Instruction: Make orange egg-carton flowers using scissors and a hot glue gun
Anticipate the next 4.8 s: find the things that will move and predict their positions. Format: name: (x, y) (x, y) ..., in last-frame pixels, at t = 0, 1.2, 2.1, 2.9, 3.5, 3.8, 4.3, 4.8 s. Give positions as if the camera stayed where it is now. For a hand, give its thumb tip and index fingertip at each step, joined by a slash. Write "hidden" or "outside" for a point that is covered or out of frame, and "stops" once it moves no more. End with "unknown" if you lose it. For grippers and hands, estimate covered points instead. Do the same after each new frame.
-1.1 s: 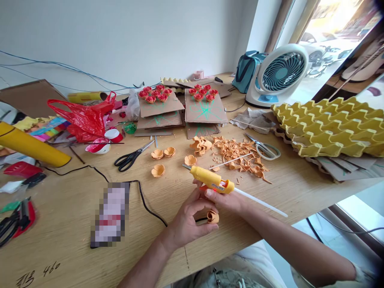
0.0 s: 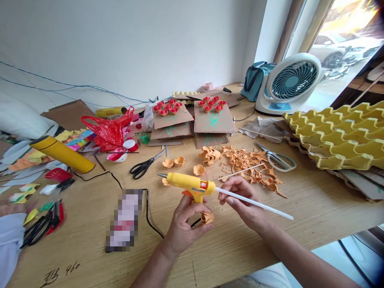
yellow hot glue gun: (193, 186) (199, 185) (233, 172) (223, 185) (222, 183) (221, 183) (222, 184) (226, 183)
orange egg-carton flower bud: (207, 218) (212, 220) (193, 200) (181, 190) (182, 191) (185, 199) (197, 214) (186, 193)
left hand: (213, 224)/(212, 215) (218, 230)/(216, 218) (197, 204)/(198, 195) (184, 195)/(184, 185) (179, 193)/(185, 183) (182, 198)/(190, 192) (196, 211)/(206, 209) (187, 195)/(190, 186)
right hand: (225, 198)/(225, 187) (224, 195)/(223, 188) (233, 184)/(219, 180) (227, 195)/(212, 201) (225, 192)/(211, 195) (225, 194)/(211, 197) (225, 194)/(208, 198) (228, 194)/(212, 197)

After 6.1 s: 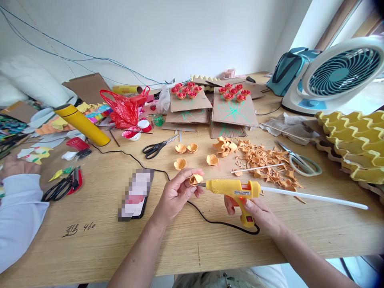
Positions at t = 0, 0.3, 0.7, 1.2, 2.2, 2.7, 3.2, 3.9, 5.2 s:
left hand: (198, 186)/(202, 173) (197, 187)/(202, 173) (197, 186)/(202, 173) (196, 185)/(202, 173) (197, 185)/(201, 174) (198, 187)/(202, 173) (198, 188)/(202, 174) (198, 187)/(202, 176) (191, 180)/(193, 172)
right hand: (241, 199)/(231, 217) (241, 200)/(233, 216) (242, 203)/(234, 215) (241, 206)/(231, 215) (241, 208)/(235, 216) (244, 208)/(229, 217) (243, 207)/(232, 216) (242, 208)/(238, 217) (241, 203)/(228, 204)

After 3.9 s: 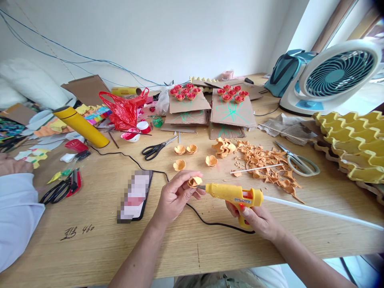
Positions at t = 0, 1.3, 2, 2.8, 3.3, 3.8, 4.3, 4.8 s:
yellow hot glue gun: (236, 196) (239, 190) (245, 172) (229, 177) (231, 175) (228, 177) (224, 180) (205, 172)
orange egg-carton flower bud: (194, 182) (189, 177) (193, 182) (209, 196) (212, 199) (222, 214) (223, 215) (211, 203)
left hand: (197, 188)/(201, 177) (190, 181)/(193, 173) (194, 185)/(197, 178) (212, 198)/(212, 196) (214, 201)/(215, 199) (225, 219)/(224, 213) (223, 220)/(225, 216) (214, 208)/(213, 204)
right hand: (241, 209)/(237, 218) (240, 203)/(227, 204) (246, 176)/(231, 181) (218, 196)/(216, 187) (226, 188)/(217, 186) (227, 189)/(212, 181) (223, 195)/(212, 190) (245, 188)/(248, 186)

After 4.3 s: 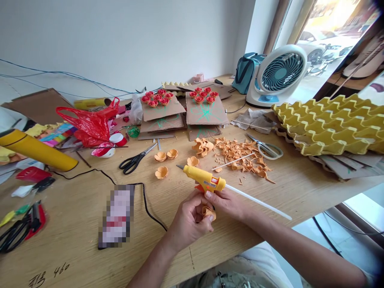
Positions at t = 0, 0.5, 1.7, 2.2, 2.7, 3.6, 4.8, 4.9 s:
yellow hot glue gun: (205, 179) (186, 175) (189, 177) (188, 176) (196, 179) (215, 170) (200, 171) (201, 171)
orange egg-carton flower bud: (208, 213) (195, 204) (197, 206) (197, 205) (205, 209) (191, 198) (193, 189) (192, 189)
left hand: (209, 217)/(211, 213) (199, 208)/(197, 205) (201, 211)/(199, 206) (201, 209)/(199, 206) (211, 216)/(206, 211) (193, 201)/(194, 198) (191, 197)/(191, 184) (190, 197)/(190, 184)
right hand: (204, 194)/(195, 191) (222, 182)/(224, 180) (221, 183)/(226, 183) (221, 180)/(225, 182) (211, 192)/(209, 179) (215, 181)/(203, 179) (196, 183)/(193, 181) (196, 183)/(193, 181)

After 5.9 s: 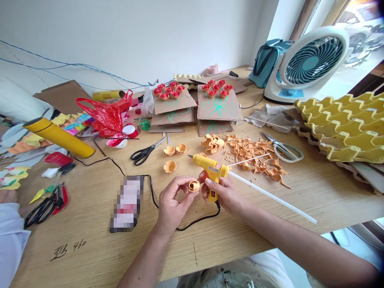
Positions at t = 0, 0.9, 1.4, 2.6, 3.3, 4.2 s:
yellow hot glue gun: (211, 169) (215, 176) (212, 183) (214, 187) stops
orange egg-carton flower bud: (194, 186) (176, 174) (175, 178) stops
left hand: (196, 190)/(195, 182) (178, 179)/(180, 169) (172, 182)/(177, 170) (175, 186)/(174, 173) stops
right hand: (205, 180)/(201, 179) (213, 185)/(204, 197) (210, 193)/(206, 204) (208, 196)/(211, 205) stops

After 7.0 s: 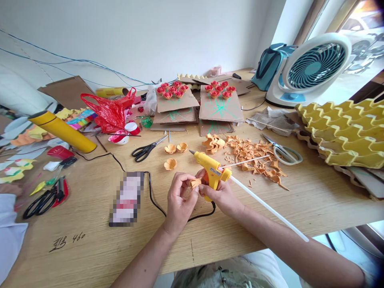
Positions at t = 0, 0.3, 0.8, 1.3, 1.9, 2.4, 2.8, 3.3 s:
orange egg-carton flower bud: (196, 183) (195, 183) (197, 184) (203, 192) (202, 193) stops
left hand: (196, 186)/(195, 181) (195, 186)/(196, 181) (195, 188)/(200, 180) (199, 195)/(201, 189) (199, 193)/(201, 186) (198, 192)/(200, 186) (199, 193)/(201, 186) (197, 191)/(198, 185)
right hand: (196, 188)/(199, 179) (197, 186)/(200, 178) (202, 186)/(202, 179) (206, 192)/(203, 186) stops

